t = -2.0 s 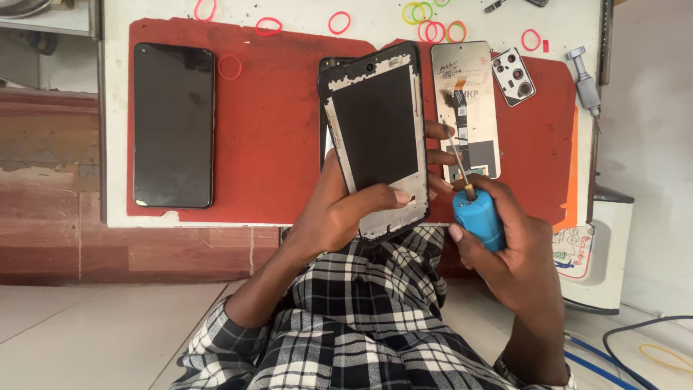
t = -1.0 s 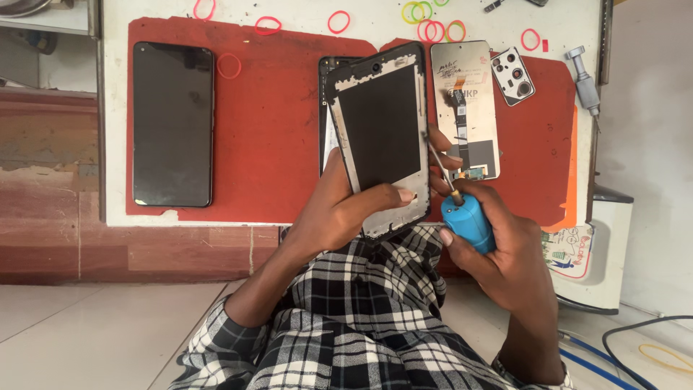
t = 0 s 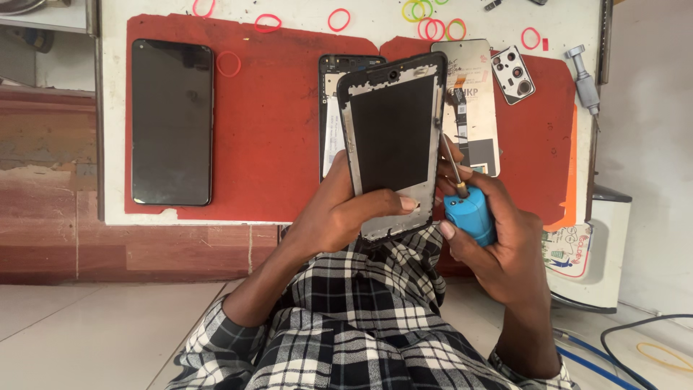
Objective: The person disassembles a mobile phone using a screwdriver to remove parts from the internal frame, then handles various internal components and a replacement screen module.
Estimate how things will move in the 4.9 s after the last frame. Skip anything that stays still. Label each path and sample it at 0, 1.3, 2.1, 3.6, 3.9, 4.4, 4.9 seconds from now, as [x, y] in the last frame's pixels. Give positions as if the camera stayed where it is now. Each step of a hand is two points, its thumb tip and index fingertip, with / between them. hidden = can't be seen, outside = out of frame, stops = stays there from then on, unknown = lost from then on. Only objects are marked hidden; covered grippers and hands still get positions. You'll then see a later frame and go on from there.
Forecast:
black and silver phone frame: [392, 145] [405, 149] [380, 117] [394, 144] [394, 140] [401, 121] [447, 151]
blue electric screwdriver tool: [470, 216] [469, 207] [457, 227] [466, 277] [472, 281] [473, 249] [494, 292]
left hand: [403, 205]/[408, 183] [409, 205]/[415, 194] [410, 143]/[415, 96] [434, 192]/[453, 172] [455, 196]/[465, 174] [460, 180]/[468, 160] [479, 216]/[491, 213]
right hand: [443, 223]/[459, 174] [442, 206]/[463, 161] [441, 233]/[441, 180] [492, 283]/[441, 265] [499, 290]/[448, 271] [444, 258]/[454, 213] [532, 286]/[487, 304]

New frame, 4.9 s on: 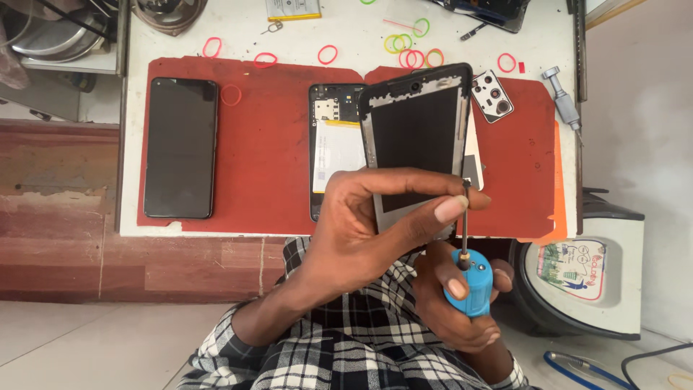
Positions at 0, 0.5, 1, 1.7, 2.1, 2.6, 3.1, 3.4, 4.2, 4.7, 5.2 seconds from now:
black and silver phone frame: [416, 152] [369, 163] [266, 125] [427, 191] [405, 159] [371, 156] [357, 163] [357, 158] [365, 161] [367, 167] [371, 173]
blue electric screwdriver tool: [471, 283] [439, 285] [439, 295] [537, 203] [622, 222] [620, 266] [446, 231] [438, 230] [434, 228] [437, 225] [444, 220]
left hand: [445, 208]/[460, 206] [411, 202]/[427, 186] [340, 172]/[344, 147] [444, 207]/[451, 178] [429, 200]/[448, 170] [368, 148]/[313, 66] [369, 155]/[345, 85] [381, 159]/[347, 83] [386, 160]/[379, 114] [389, 165]/[374, 104] [392, 172]/[378, 111]
right hand: [508, 278]/[462, 293] [461, 290]/[414, 275] [459, 313]/[417, 304] [471, 192]/[557, 167] [576, 194]/[646, 180] [589, 225]/[617, 176] [424, 243]/[421, 180] [417, 240]/[413, 181] [413, 236]/[414, 185] [417, 233]/[420, 182] [421, 227]/[422, 179]

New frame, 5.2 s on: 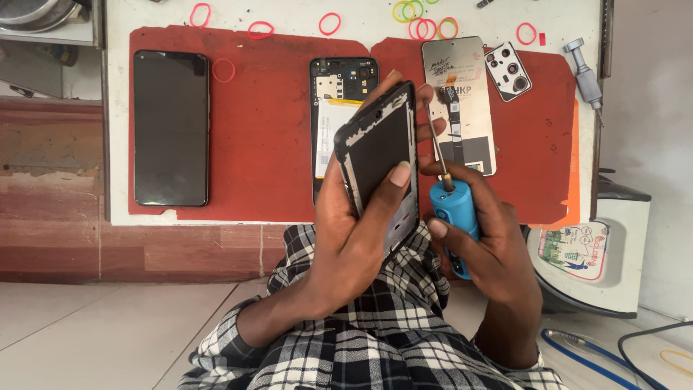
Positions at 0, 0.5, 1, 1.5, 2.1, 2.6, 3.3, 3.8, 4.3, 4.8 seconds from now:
black and silver phone frame: [380, 168] [382, 169] [382, 172] [386, 174] [387, 189] [379, 209] [350, 218] [350, 226] stops
blue electric screwdriver tool: [455, 216] [452, 217] [451, 216] [453, 214] [477, 211] [496, 215] [496, 223] [493, 227] [500, 230] [501, 226]
left hand: [403, 168]/[388, 99] [400, 171]/[390, 108] [404, 173]/[393, 105] [408, 171]/[395, 105] [406, 187]/[412, 148] [396, 200]/[405, 119] [359, 166]/[416, 151] [361, 169]/[420, 159] [360, 164]/[419, 151] [360, 161]/[420, 159]
right hand: [430, 223]/[431, 171] [424, 226]/[427, 168] [428, 223]/[434, 170] [429, 223]/[434, 169] [452, 222]/[458, 169] [471, 226]/[480, 174] [476, 240]/[478, 183] [474, 243]/[475, 191] [478, 245]/[482, 193] [479, 241]/[483, 193]

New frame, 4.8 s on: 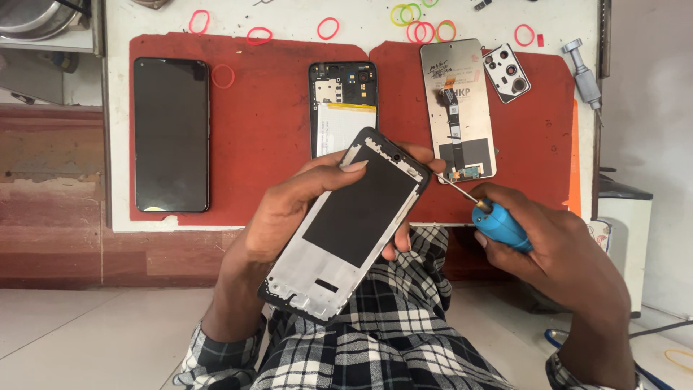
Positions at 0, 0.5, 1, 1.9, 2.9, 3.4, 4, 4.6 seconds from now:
black and silver phone frame: [346, 224] [347, 220] [349, 222] [350, 224] [354, 224] [351, 223] [350, 188] [355, 182]
blue electric screwdriver tool: [500, 225] [504, 228] [494, 226] [493, 227] [480, 223] [486, 226] [470, 243] [431, 247]
left hand: [355, 160]/[418, 159] [352, 156]/[415, 153] [361, 162]/[417, 163] [362, 168]/[420, 165] [360, 162]/[421, 150] [359, 163]/[418, 156] [355, 153]/[370, 89] [387, 172]/[361, 105]
right hand: [479, 240]/[482, 192] [481, 242]/[485, 187] [472, 245]/[474, 185] [471, 244]/[474, 188] [461, 239]/[466, 185] [465, 240]/[469, 187] [444, 254]/[444, 205] [408, 258]/[409, 215]

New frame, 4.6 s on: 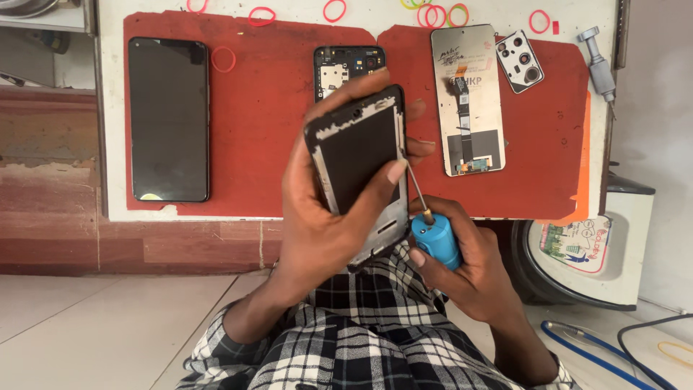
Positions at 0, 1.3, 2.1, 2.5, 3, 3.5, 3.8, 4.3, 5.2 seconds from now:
black and silver phone frame: [364, 173] [363, 175] [371, 188] [376, 192] [376, 201] [375, 168] [353, 177] [366, 179] [388, 186]
blue electric screwdriver tool: [436, 241] [436, 234] [445, 232] [471, 230] [467, 235] [442, 231] [443, 233] [469, 247] [528, 207]
left hand: [397, 164]/[371, 93] [403, 168]/[371, 110] [417, 188]/[391, 122] [418, 185]/[395, 111] [404, 166]/[382, 95] [421, 168]/[441, 157] [400, 176]/[413, 169] [416, 189]/[434, 172] [444, 228]/[439, 223]
right hand: [413, 251]/[415, 208] [415, 247]/[417, 200] [423, 243]/[427, 195] [444, 234]/[448, 187] [448, 243]/[441, 192] [409, 237]/[427, 192] [408, 240]/[432, 193] [442, 273]/[443, 220] [461, 199]/[522, 171]

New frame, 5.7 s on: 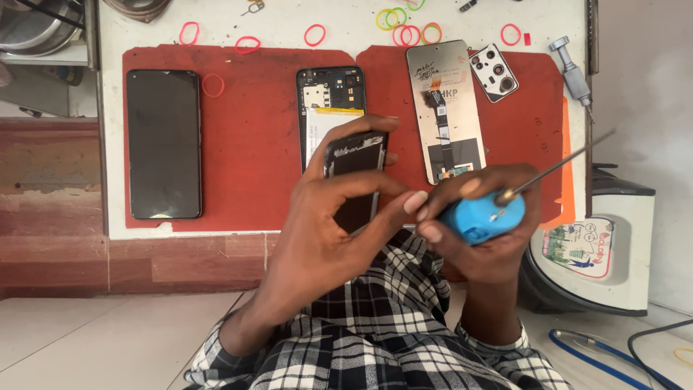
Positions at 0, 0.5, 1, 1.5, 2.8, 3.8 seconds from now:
black and silver phone frame: [355, 186] [329, 177] [370, 193] [484, 139] [461, 151] [493, 146]
blue electric screwdriver tool: [484, 216] [515, 203] [473, 216] [545, 197] [546, 203] [566, 232]
left hand: [416, 211]/[408, 209] [333, 134]/[356, 149] [364, 165]/[367, 123] [389, 309]/[388, 287] [362, 239]/[369, 206] [426, 263]/[444, 260]
right hand: [429, 222]/[476, 191] [465, 195]/[515, 172] [425, 227]/[458, 187] [513, 182]/[559, 139] [514, 194]/[550, 158] [531, 213]/[578, 180]

